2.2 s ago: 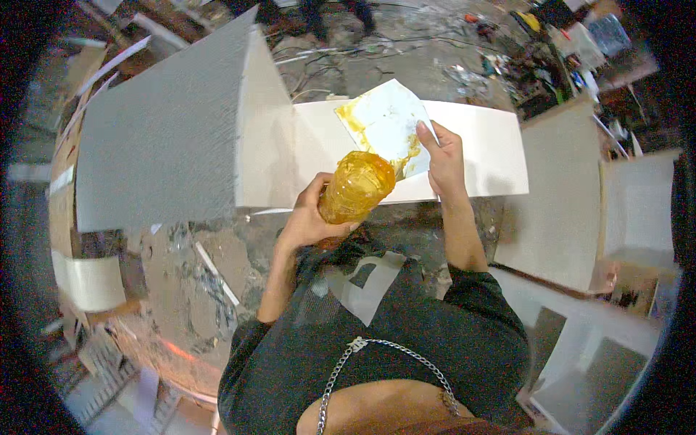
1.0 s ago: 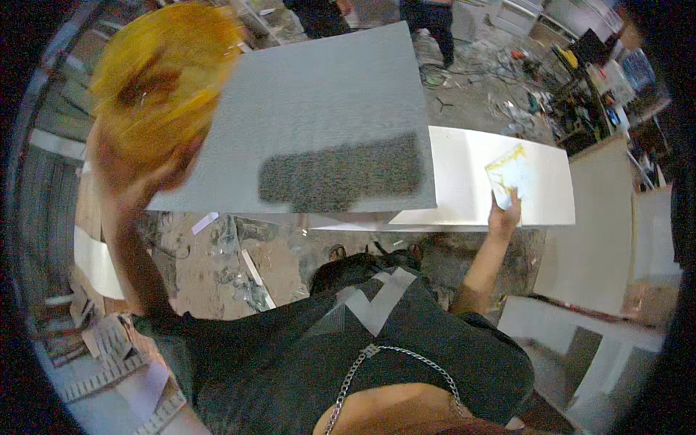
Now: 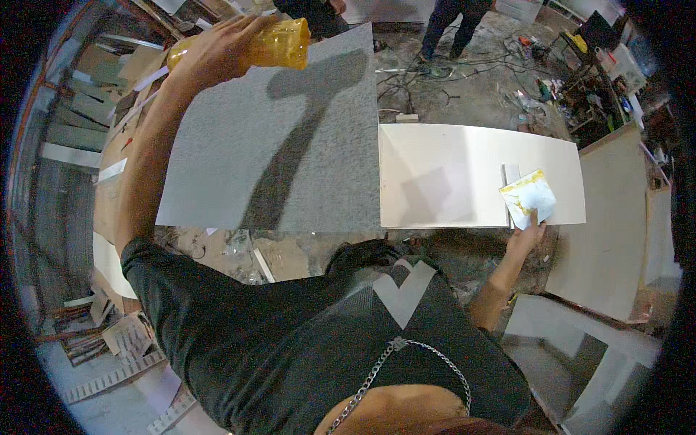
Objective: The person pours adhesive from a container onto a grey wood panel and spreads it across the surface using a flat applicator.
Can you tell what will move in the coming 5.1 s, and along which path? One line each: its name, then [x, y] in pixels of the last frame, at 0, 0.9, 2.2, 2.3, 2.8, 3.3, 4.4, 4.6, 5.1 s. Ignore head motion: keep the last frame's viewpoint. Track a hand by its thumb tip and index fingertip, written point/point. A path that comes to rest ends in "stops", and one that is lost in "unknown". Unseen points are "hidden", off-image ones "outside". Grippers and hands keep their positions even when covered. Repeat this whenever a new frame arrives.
clear plastic container of amber adhesive: [245, 48] [244, 30] [226, 59] [201, 85] [136, 122] [107, 131] [402, 273] [503, 201] [496, 193]
flat white glue-stained applicator: [527, 198] [529, 206] [526, 202] [525, 201] [313, 13] [246, 50] [528, 104] [568, 159] [566, 244]
left hand: [245, 56]/[274, 19] [249, 42]/outside [232, 69]/[248, 26] [209, 96]/[217, 54] [143, 130]/[125, 96] [98, 142]/[91, 115] [420, 245]/[404, 196] [489, 217]/[469, 183] [494, 208]/[480, 182]
right hand: [535, 209]/[541, 207] [536, 216]/[541, 214] [533, 212]/[537, 210] [531, 215]/[537, 212] [356, 33]/[355, 9] [282, 48]/[248, 48] [537, 110]/[539, 99] [564, 175]/[568, 170] [568, 254]/[563, 246]

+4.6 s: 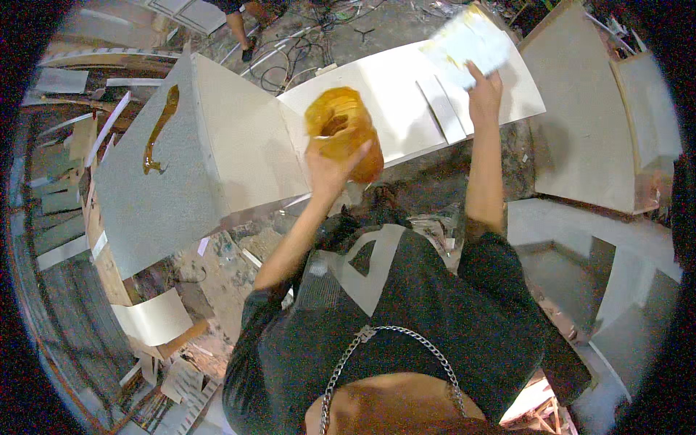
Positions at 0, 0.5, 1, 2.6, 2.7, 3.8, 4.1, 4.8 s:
clear plastic container of amber adhesive: [346, 133] [392, 115] [326, 144] stops
flat white glue-stained applicator: [468, 46] [508, 143] [468, 25] [155, 196] [162, 196] [170, 151] [199, 114] [205, 73]
grey wood-grain panel: [155, 174] [155, 174] [155, 174] [155, 174] [155, 174] [136, 180] [142, 179] [137, 182]
left hand: [370, 149]/[338, 123] [409, 130]/[385, 108] [342, 216]/[342, 193] [107, 202]/[93, 182] [114, 180]/[105, 159] [176, 87]/[183, 71] stops
right hand: [469, 65]/[475, 58] [513, 154]/[507, 145] [477, 64]/[477, 57] [166, 196]/[151, 192] [175, 196]/[158, 191] [178, 173]/[174, 142] [216, 116]/[202, 102] [227, 67]/[207, 63]

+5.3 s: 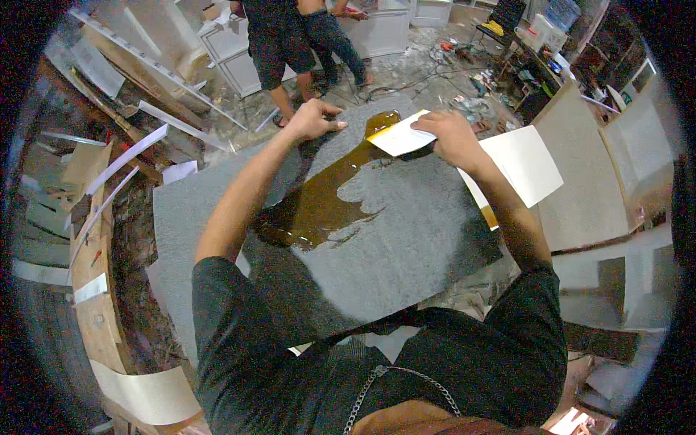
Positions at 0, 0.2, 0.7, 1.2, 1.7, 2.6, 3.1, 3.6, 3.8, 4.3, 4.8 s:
flat white glue-stained applicator: [401, 135] [406, 125] [406, 110] [422, 121] [404, 116] [385, 107] [390, 110] [387, 109] [390, 114] [399, 117] [394, 109]
left hand: [343, 128]/[337, 114] [341, 129]/[337, 113] [338, 130]/[336, 114] [337, 132]/[335, 114] [339, 132]/[341, 115] [338, 130]/[335, 116] [335, 133]/[337, 117] [333, 132]/[335, 115] stops
right hand: [438, 135]/[416, 124] [441, 128]/[420, 116] [439, 113]/[421, 102] [458, 124]/[436, 112] [436, 117]/[417, 107] [420, 108]/[397, 96] [422, 115]/[403, 102] [419, 112]/[399, 101] [422, 115]/[403, 105] [430, 121]/[413, 110] [427, 113]/[410, 101]

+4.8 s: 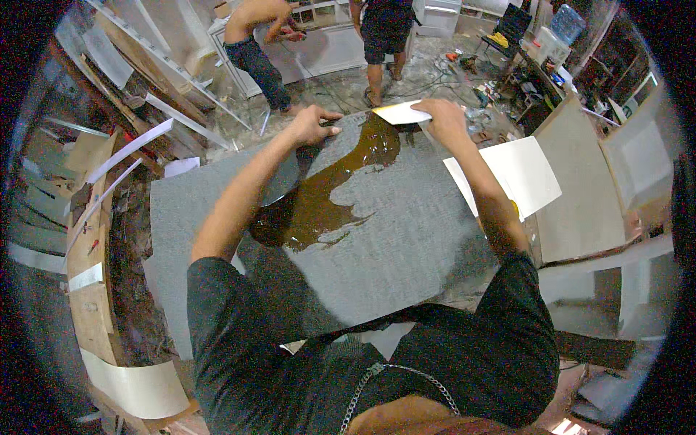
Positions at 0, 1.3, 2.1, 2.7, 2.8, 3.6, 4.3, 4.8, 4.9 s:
flat white glue-stained applicator: [401, 113] [393, 113] [404, 128] [415, 153] [417, 154] [446, 213] [466, 271] [491, 310] [516, 311]
grey wood-grain panel: [323, 225] [321, 225] [319, 229] [322, 229] [322, 229] [317, 220] [315, 217] stops
right hand: [433, 119]/[417, 107] [421, 113]/[407, 105] [434, 130]/[418, 122] [452, 156]/[433, 147] [453, 158]/[435, 149] [480, 223]/[462, 206] [494, 282]/[482, 264] [512, 324]/[503, 306] [527, 327]/[522, 309]

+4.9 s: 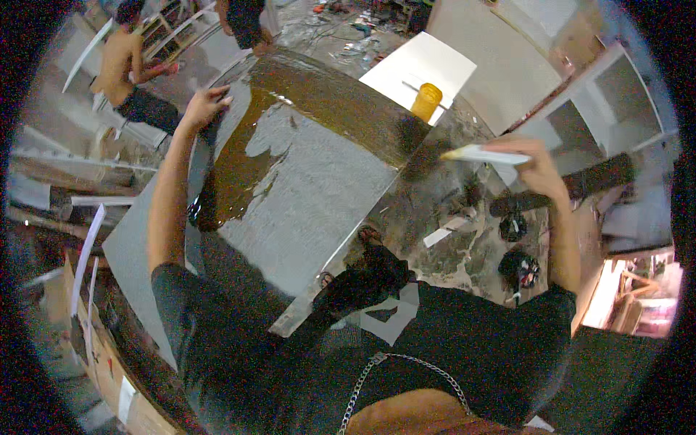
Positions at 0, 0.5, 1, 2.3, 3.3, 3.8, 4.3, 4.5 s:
flat white glue-stained applicator: [486, 156] [244, 55] [251, 75] [442, 69] [338, 61] [329, 68] [359, 87] [365, 85]
grey wood-grain panel: [254, 190] [268, 190] [273, 200] [222, 218] [246, 206] [242, 208] [241, 215] [242, 215]
left hand: [232, 100]/[229, 87] [227, 99]/[217, 93] [215, 117]/[212, 113] [169, 147]/[163, 143] [225, 355]/[196, 355] [244, 339]/[218, 340] [249, 356]/[227, 357] [250, 359]/[226, 359]
right hand: [509, 165]/[491, 149] [298, 33]/[265, 36] [285, 54]/[261, 59] [444, 89]/[440, 79] [352, 70]/[345, 60] [339, 72]/[328, 61] [369, 89]/[351, 71] [376, 88]/[357, 69]

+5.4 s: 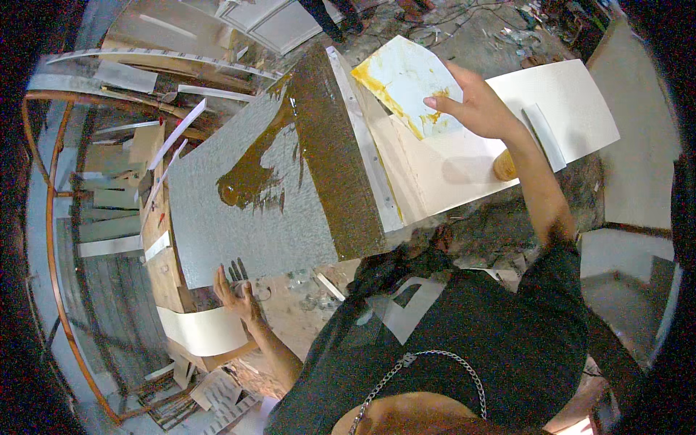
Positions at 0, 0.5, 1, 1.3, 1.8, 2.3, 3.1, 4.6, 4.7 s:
flat white glue-stained applicator: [409, 87] [369, 36] [277, 59] [236, 76] [298, 68] [306, 64] [309, 81] [333, 125] [333, 138]
grey wood-grain panel: [272, 187] [276, 180] [285, 180] [285, 180] [281, 186] stops
left hand: [246, 279]/[221, 267] [247, 284]/[223, 272] [193, 259]/[175, 249] [209, 142]/[204, 128] [259, 102]/[263, 96] stops
right hand: [429, 100]/[422, 69] [396, 45]/[386, 9] outside [265, 55]/[250, 54] [320, 62]/[308, 58] [335, 64]/[312, 56] [339, 78]/[318, 70] [363, 126]/[337, 115] [365, 144]/[337, 131]

